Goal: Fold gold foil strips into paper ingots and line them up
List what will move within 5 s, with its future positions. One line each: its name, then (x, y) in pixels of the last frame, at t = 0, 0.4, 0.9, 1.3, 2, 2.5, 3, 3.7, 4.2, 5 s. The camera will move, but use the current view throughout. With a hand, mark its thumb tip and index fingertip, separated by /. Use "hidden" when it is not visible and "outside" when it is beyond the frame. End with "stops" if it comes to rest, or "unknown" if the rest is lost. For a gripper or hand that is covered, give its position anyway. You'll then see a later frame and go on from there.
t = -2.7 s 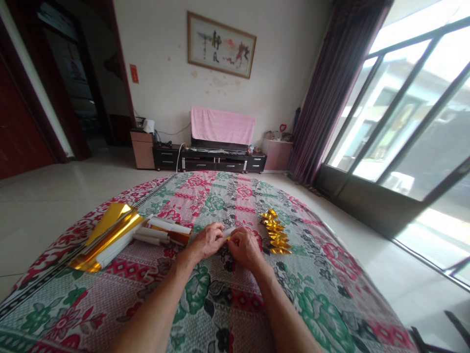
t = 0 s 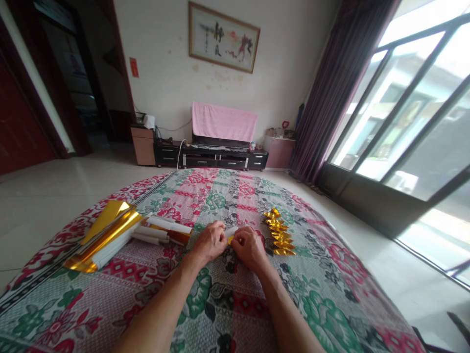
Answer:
right hand: (236, 240)/(234, 244) (236, 240)/(234, 243) (233, 239)/(231, 242) (233, 239)/(229, 240) (238, 241)/(230, 241) (239, 238)/(234, 238) (238, 238)/(231, 228) (238, 238)/(233, 236) stops

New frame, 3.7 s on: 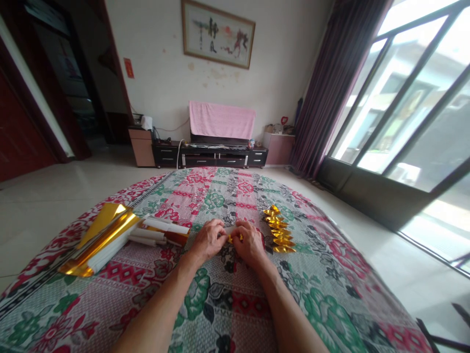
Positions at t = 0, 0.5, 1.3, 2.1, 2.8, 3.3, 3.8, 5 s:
left hand: (225, 236)/(227, 236) (224, 234)/(225, 239) (223, 235)/(224, 236) (215, 235)/(223, 233) (224, 234)/(228, 235) (228, 238)/(231, 237) (229, 235)/(233, 240) (227, 239)/(234, 240)
right hand: (236, 237)/(231, 235) (235, 238)/(231, 237) (235, 239)/(231, 237) (231, 238)/(229, 240) (236, 236)/(231, 229) (235, 236)/(232, 230) (236, 234)/(233, 225) (238, 250)/(231, 244)

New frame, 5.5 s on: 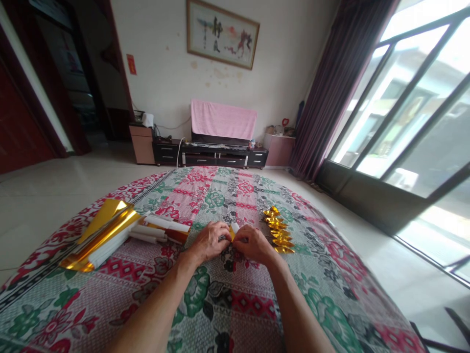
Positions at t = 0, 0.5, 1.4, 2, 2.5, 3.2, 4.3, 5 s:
right hand: (237, 242)/(234, 245) (243, 243)/(236, 245) (244, 243)/(236, 247) (249, 245)/(237, 250) (249, 246)/(237, 250) (245, 245)/(234, 245) (236, 236)/(239, 246) (240, 234)/(236, 234)

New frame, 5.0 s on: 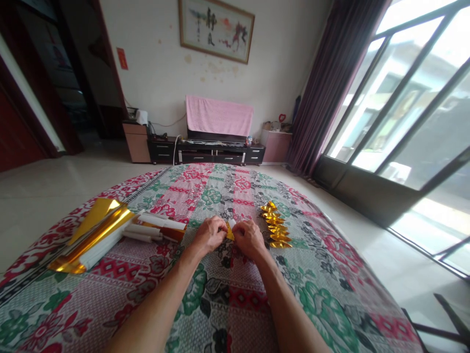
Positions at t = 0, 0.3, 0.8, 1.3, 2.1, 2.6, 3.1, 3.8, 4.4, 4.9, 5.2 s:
right hand: (237, 230)/(233, 231) (234, 231)/(234, 232) (234, 232)/(227, 220) (232, 230)/(224, 227) (232, 232)/(232, 226) (234, 229)/(232, 226) (229, 239)/(229, 230) (226, 240)/(222, 230) (226, 235)/(224, 233) stops

